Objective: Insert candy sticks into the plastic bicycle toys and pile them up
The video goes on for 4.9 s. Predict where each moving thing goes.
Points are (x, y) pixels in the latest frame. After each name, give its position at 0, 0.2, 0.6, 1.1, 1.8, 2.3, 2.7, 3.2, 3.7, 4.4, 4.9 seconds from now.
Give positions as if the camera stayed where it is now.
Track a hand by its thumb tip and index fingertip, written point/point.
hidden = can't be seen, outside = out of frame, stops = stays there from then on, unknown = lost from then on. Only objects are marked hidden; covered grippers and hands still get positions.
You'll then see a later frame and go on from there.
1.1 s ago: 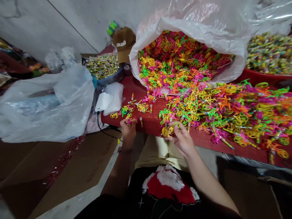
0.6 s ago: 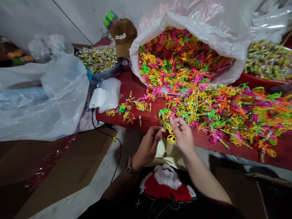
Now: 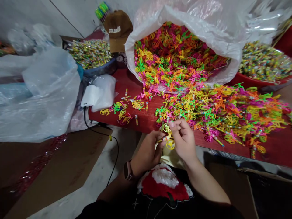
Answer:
yellow plastic bicycle toy: (168, 136) (168, 137) (166, 136) (159, 137) hidden hidden hidden hidden hidden hidden hidden
wrapped candy stick: (162, 140) (162, 141) (161, 141) (155, 139) hidden hidden hidden hidden hidden hidden hidden
pink and yellow bicycle toy: (125, 118) (125, 118) (125, 118) (125, 118) (128, 119) (124, 117) (122, 119) (141, 127) (147, 128) (145, 129) (145, 133)
wrapped candy stick: (136, 120) (136, 120) (136, 120) (136, 120) (135, 118) (135, 118) (134, 117) (151, 130) (151, 134) (147, 136) (149, 133)
left hand: (164, 144)/(165, 136) (162, 143)/(165, 140) (161, 142)/(165, 140) (154, 142)/(157, 140) (130, 120)/(130, 117) (126, 117)/(123, 115) (120, 118)/(120, 117) (141, 127)/(139, 125) (145, 127)/(144, 128) stops
right hand: (171, 122)/(172, 130) (168, 123)/(170, 131) (166, 124)/(169, 131) (158, 126)/(162, 133) (140, 116)/(140, 116) (131, 118)/(132, 117) (135, 120)/(133, 119) (152, 130)/(148, 131) (153, 136)/(149, 133) (147, 138)/(147, 141) (143, 142)/(148, 135)

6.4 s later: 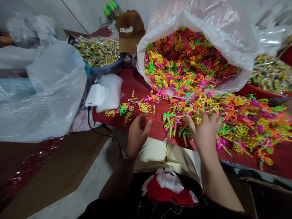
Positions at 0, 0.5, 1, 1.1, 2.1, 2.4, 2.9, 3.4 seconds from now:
yellow and green bicycle toy: (145, 108) (145, 108) (149, 118) (149, 119) (153, 133) (157, 132) (181, 133) (193, 136)
bunch of wrapped candy sticks: hidden hidden hidden hidden (149, 108) (150, 107) (156, 106) (164, 125)
left hand: (151, 122)/(148, 116) (143, 119)/(146, 117) (144, 118)/(148, 113) (144, 118)/(148, 114) (147, 111)/(148, 108) (148, 110)/(150, 108) (157, 110)/(156, 112) (170, 128)/(168, 124)
right hand: (186, 117)/(195, 113) (147, 116)/(145, 115) (149, 127)/(147, 123) (149, 131)/(147, 125) (150, 134)/(151, 127) (154, 134)/(154, 125) (182, 130)/(183, 126) (195, 128)/(192, 130)

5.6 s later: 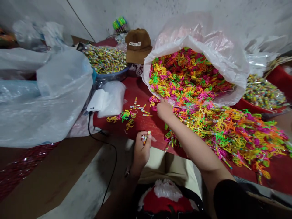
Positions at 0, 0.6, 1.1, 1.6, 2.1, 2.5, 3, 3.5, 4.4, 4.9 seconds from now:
bunch of wrapped candy sticks: (146, 137) (160, 152) (164, 154) (164, 156) (162, 151) (164, 156) (166, 161) (162, 167) (146, 138) (145, 139)
pink plastic bicycle toy: (155, 107) (175, 152) (180, 157) (180, 157) (175, 151) (176, 154) (178, 154) (177, 152) hidden hidden
left hand: (151, 135)/(149, 135) (169, 150)/(169, 149) (173, 154)/(172, 151) (171, 156)/(173, 155) (166, 152)/(167, 152) (170, 156)/(169, 159) (173, 162)/(172, 166) (170, 161)/(170, 161) (152, 135)/(150, 134) (151, 135)/(151, 138)
right hand: (160, 108)/(158, 107) (179, 145)/(172, 146) (183, 152)/(183, 156) (183, 157)/(180, 161) (187, 150)/(183, 138) (178, 148)/(181, 159) (181, 147)/(180, 159) (181, 147)/(179, 156) (172, 111)/(167, 109) (160, 116)/(158, 108)

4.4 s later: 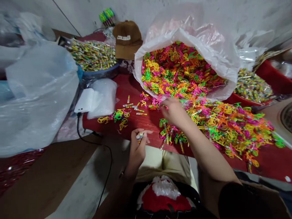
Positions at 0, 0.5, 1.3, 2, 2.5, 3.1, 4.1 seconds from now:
bunch of wrapped candy sticks: (140, 137) (139, 138) (155, 148) (163, 151) (162, 156) (141, 145) hidden
orange, green and pink bicycle toy: hidden (153, 110) (161, 142) (174, 150) (172, 148) (205, 114) hidden
pink bicycle toy with yellow wheel: hidden hidden (153, 116) (153, 116) (153, 116) (153, 116) (159, 139)
left hand: (146, 134)/(144, 133) (144, 134)/(144, 136) (160, 146)/(162, 137) (165, 151)/(166, 151) (167, 155)/(169, 157) (149, 136)/(148, 139) unknown
right hand: (166, 108)/(160, 107) (154, 114)/(152, 106) (162, 150)/(161, 142) (173, 146)/(178, 151) (173, 145)/(176, 152) (198, 112)/(200, 109) (159, 132)/(163, 139)

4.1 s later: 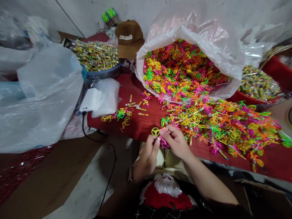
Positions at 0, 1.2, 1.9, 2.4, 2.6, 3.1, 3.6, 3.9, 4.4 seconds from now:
pink bicycle toy with yellow wheel: (161, 136) (173, 145) (169, 143) (170, 141) (185, 125) hidden hidden hidden hidden
magenta plastic bicycle toy: (146, 102) (146, 102) (146, 102) (146, 102) (146, 102) (146, 102) (145, 107) (156, 107) (172, 156)
right hand: (160, 130)/(165, 137) (175, 141)/(178, 148) (167, 138)/(173, 145) (169, 136)/(173, 144) (186, 123)/(189, 126) (166, 100)/(163, 100) (148, 113)/(147, 104) (156, 111)/(153, 109) (173, 158)/(170, 156)

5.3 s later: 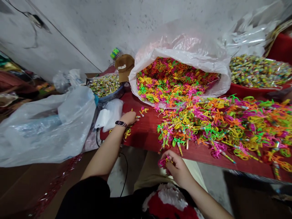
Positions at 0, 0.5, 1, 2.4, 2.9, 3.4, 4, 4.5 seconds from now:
magenta plastic bicycle toy: (165, 162) (164, 163) (164, 160) (167, 151) (167, 150) (183, 111) hidden hidden
handful of wrapped candy sticks: (137, 117) (142, 114) (148, 121) (160, 158) (162, 161) (142, 149) (124, 138) (132, 145)
pink and orange bicycle toy: (144, 110) (144, 110) (144, 110) (144, 110) (144, 110) (144, 110) (136, 118) (139, 135)
left hand: (139, 120)/(136, 117) (141, 117)/(144, 109) (147, 124)/(146, 122) (161, 163)/(166, 155) (163, 168)/(169, 156) unknown
right hand: (163, 163)/(162, 162) (163, 164)/(162, 164) (163, 158)/(163, 159) (165, 148)/(167, 139) (165, 146)/(164, 142) (179, 110)/(180, 108) (139, 117)/(139, 118) (132, 133)/(143, 139)

